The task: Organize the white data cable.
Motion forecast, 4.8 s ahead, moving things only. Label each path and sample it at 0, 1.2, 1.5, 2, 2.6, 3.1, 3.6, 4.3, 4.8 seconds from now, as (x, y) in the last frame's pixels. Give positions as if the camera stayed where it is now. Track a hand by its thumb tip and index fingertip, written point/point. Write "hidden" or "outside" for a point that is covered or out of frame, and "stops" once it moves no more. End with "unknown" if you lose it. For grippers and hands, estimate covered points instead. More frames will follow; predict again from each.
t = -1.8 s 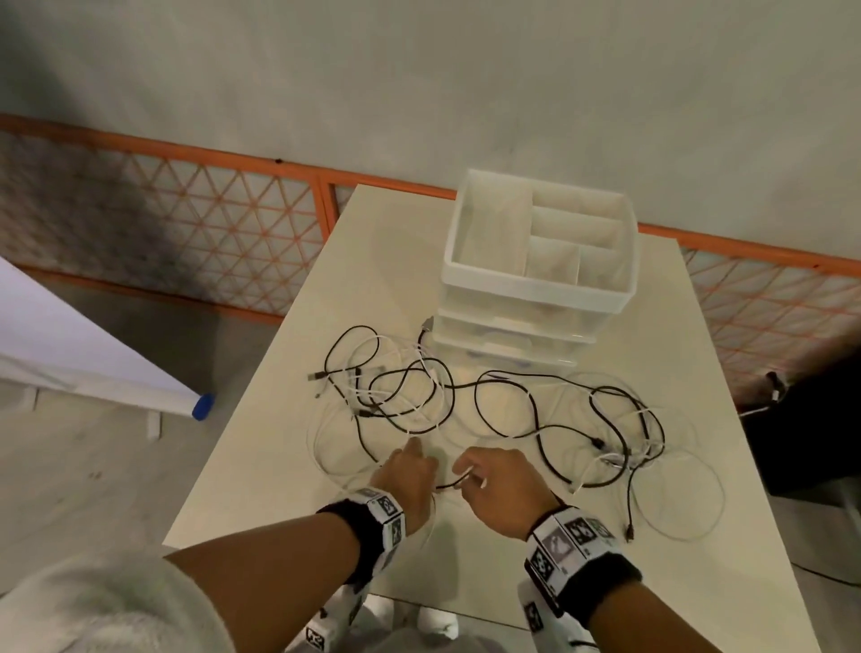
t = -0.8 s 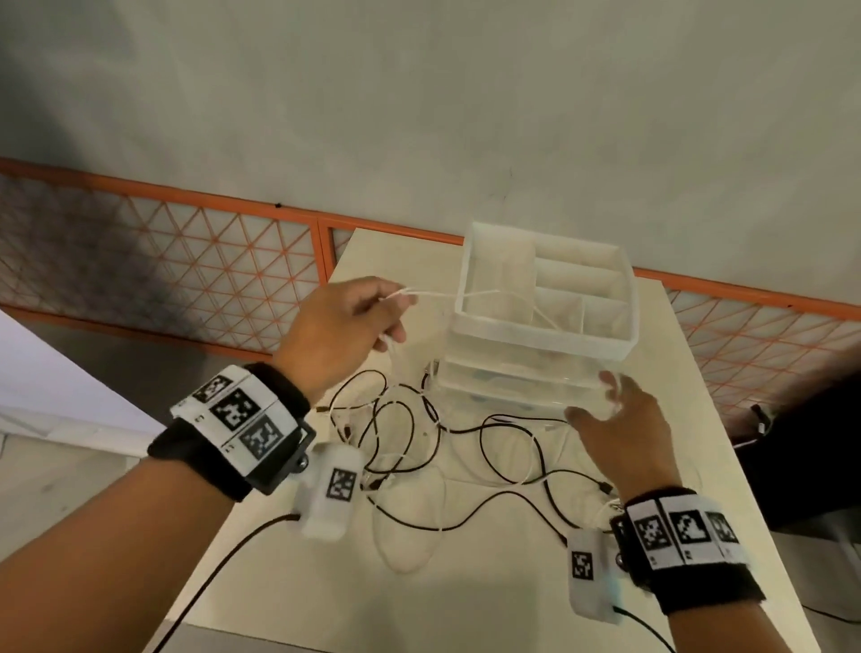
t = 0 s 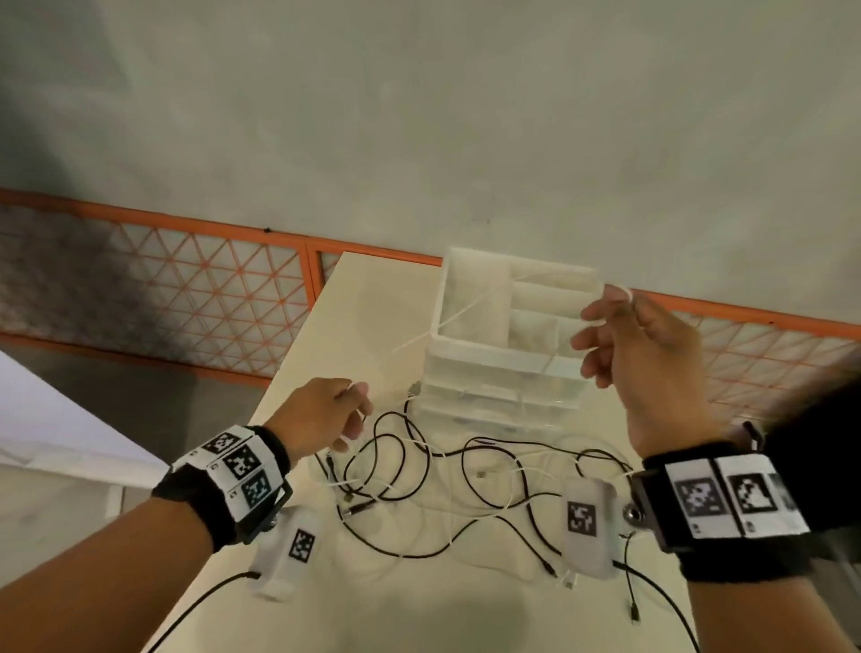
white data cables: (471, 307) (533, 367) (528, 416) (486, 457) (483, 403) (545, 364) (501, 388) (549, 386) (541, 410)
left hand: (364, 382)/(370, 414) (454, 399)/(466, 413) (495, 402)/(509, 414) (416, 468)/(420, 499) (457, 408)/(478, 419) (428, 391)/(428, 424) (405, 378)/(417, 402) (487, 383)/(502, 418) (417, 421)/(412, 458)
right hand: (617, 284)/(589, 318) (657, 347)/(647, 346) (548, 420)/(552, 367) (530, 493)/(532, 456) (471, 457)/(471, 455) (683, 355)/(674, 343) (659, 398)/(653, 401) (627, 363)/(585, 342) (719, 307)/(686, 337)

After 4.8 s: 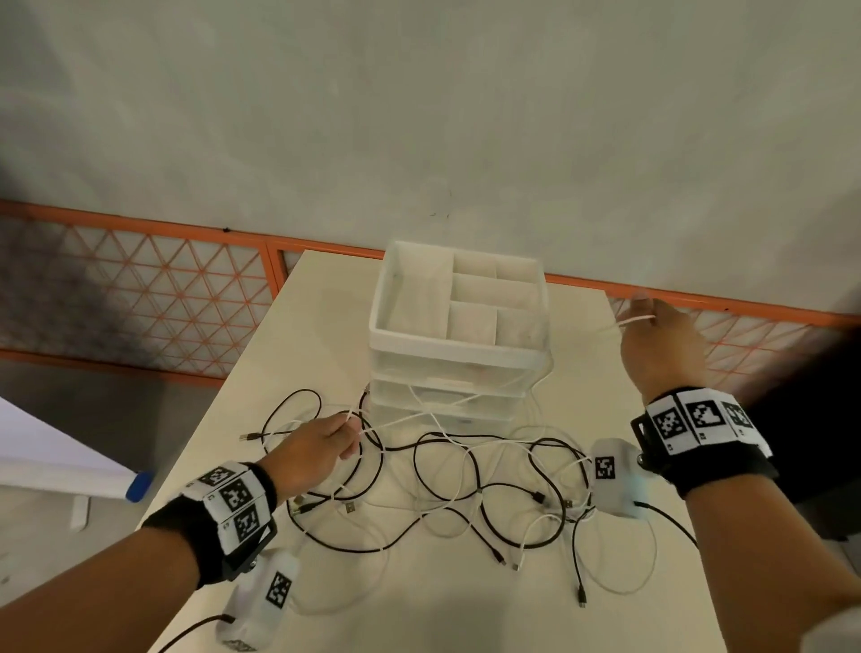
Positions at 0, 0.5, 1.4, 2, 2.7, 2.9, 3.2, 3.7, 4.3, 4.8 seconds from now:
white data cables: (471, 399) (440, 423) (430, 440) (409, 417) (424, 351) (460, 344) (457, 383) (468, 345) (451, 404) (474, 429)
left hand: (355, 415)/(348, 451) (366, 410)/(374, 442) (322, 471)/(349, 487) (328, 406)/(327, 435) (393, 345)/(402, 373) (405, 367)/(410, 395) (385, 383)/(392, 405) (369, 363)/(347, 395) (460, 406)/(417, 440) (375, 475)/(370, 506)
right hand: (640, 291)/(614, 322) (521, 397)/(516, 359) (511, 423)/(515, 430) (402, 556)/(366, 545) (451, 352)/(449, 367) (525, 303)/(518, 317) (590, 310)/(584, 314) (610, 286)/(592, 298) (444, 430)/(438, 390) (574, 396)/(560, 367)

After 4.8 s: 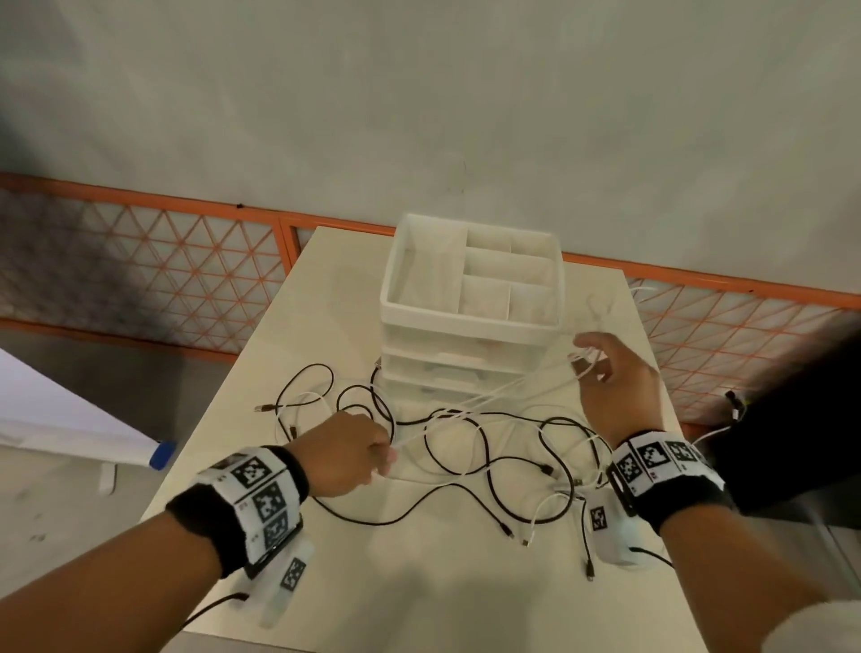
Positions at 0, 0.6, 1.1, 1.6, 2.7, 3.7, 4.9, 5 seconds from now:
white data cables: (484, 404) (470, 411) (471, 350) (440, 352) (455, 373) (466, 372) (474, 405) (474, 394)
left hand: (385, 446)/(380, 476) (422, 417)/(426, 443) (397, 370)/(405, 404) (349, 360)/(351, 391) (368, 349)/(371, 370) (441, 347)/(439, 395) (421, 415)/(424, 448) (396, 413)/(409, 435)
right hand: (588, 373)/(575, 344) (469, 486)/(460, 476) (571, 285)/(579, 297) (648, 248)/(644, 268) (591, 366)/(595, 324) (440, 401)/(436, 367) (507, 397)/(508, 369) (492, 438)/(494, 384)

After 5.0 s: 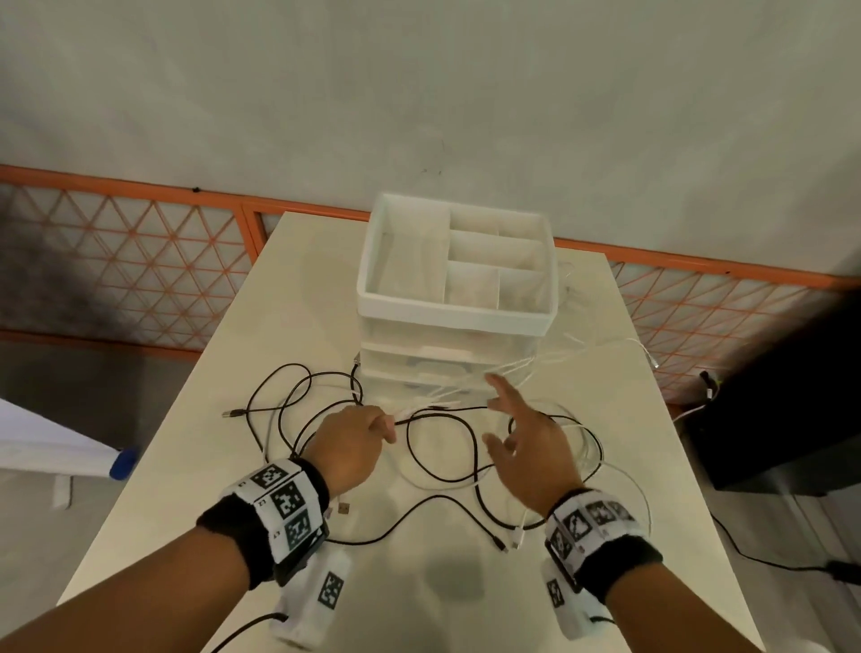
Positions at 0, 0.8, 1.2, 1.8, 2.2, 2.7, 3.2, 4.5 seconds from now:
white data cables: (464, 390) (434, 350) (460, 334) (459, 358) (482, 338) (441, 345) (456, 355) (463, 346)
thin black data cable: (417, 460) (439, 403) (457, 355) (424, 372) stops
left hand: (379, 414)/(394, 438) (410, 341)/(409, 371) (421, 317)/(417, 347) (369, 358)/(370, 382) (417, 322)/(419, 350) (352, 270)/(355, 297) (372, 304)/(373, 340) (395, 331)/(397, 339)
right hand: (483, 436)/(485, 378) (457, 354)/(448, 353) (470, 383)/(464, 386) (549, 260)/(526, 260) (575, 205)/(568, 201) (582, 321)/(571, 341) (668, 197)/(669, 186) (561, 319)/(555, 302)

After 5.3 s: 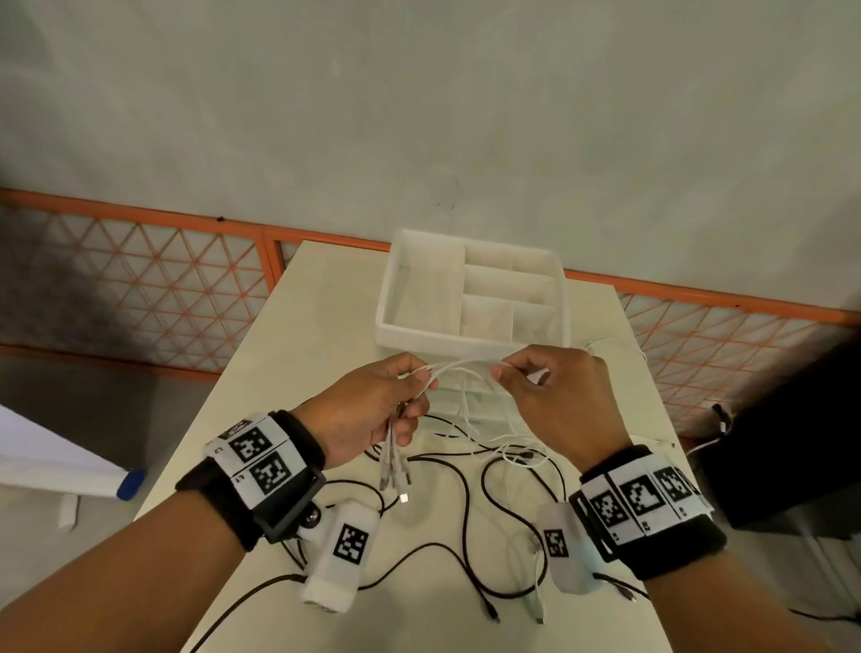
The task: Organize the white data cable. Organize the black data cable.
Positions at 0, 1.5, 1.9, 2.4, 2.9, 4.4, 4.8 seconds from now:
white data cables: (464, 370) (495, 397) (490, 427) (498, 425) (445, 392) (478, 399) (474, 414)
thick black data cable: (474, 576) (516, 414) (539, 386) (513, 377) (458, 418) (485, 454) (487, 424)
left hand: (425, 376)/(435, 388) (455, 388)/(449, 411) (400, 421)/(397, 441) (397, 417)/(395, 439) (396, 391)/(400, 411) (442, 375)/(446, 410) (433, 413)/(430, 441)
right hand: (497, 365)/(497, 362) (529, 352)/(519, 354) (623, 331)/(607, 318) (610, 380)/(618, 348) (462, 417)/(455, 417) (474, 429)/(471, 365) (499, 443)/(501, 413)

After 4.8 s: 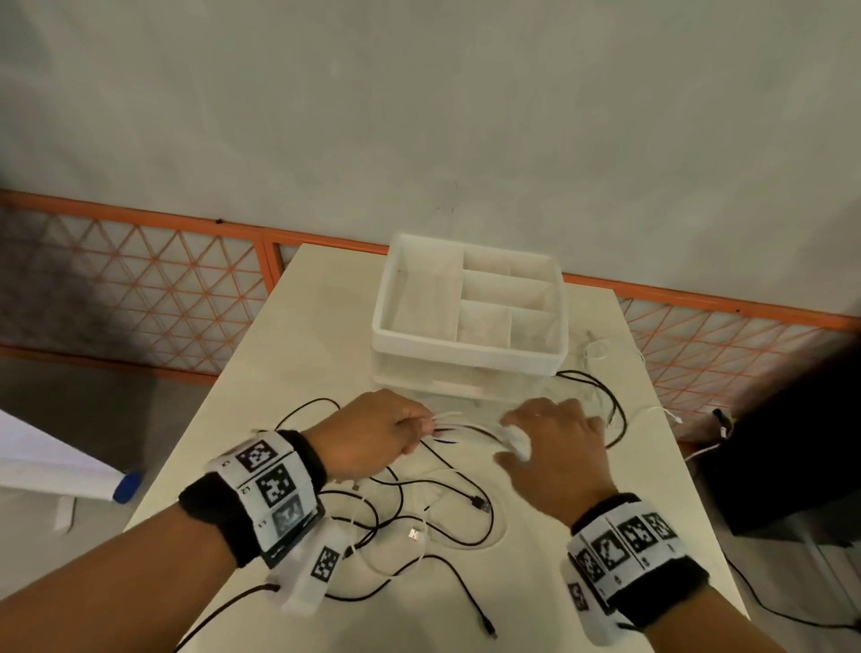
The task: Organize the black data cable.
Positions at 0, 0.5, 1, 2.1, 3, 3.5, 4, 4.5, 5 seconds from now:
white data cables: (471, 421) (457, 422) (442, 442) (467, 438) (479, 428) (462, 394) (476, 406) (483, 409) (475, 413)
thick black data cable: (484, 432) (491, 432) (581, 458) (494, 467) (512, 466) (559, 416) (559, 420) (509, 461) (502, 458)
thin black data cable: (464, 544) (464, 544) (464, 544) (464, 544) (422, 518) (466, 542) (473, 553) (527, 341) (530, 351)
left hand: (429, 420)/(426, 449) (419, 360)/(448, 409) (452, 357)/(437, 358) (420, 418)/(404, 436) (404, 400)/(379, 430) (434, 382)/(431, 406) (430, 377)/(424, 404) (403, 345)/(392, 378) (388, 349)/(371, 383)
right hand: (496, 450)/(499, 420) (454, 428)/(443, 401) (427, 454)/(427, 409) (504, 469)/(505, 400) (441, 490)/(437, 493) (448, 428)/(437, 423) (439, 467)/(463, 476) (601, 337)/(599, 373) (631, 311)/(618, 309)

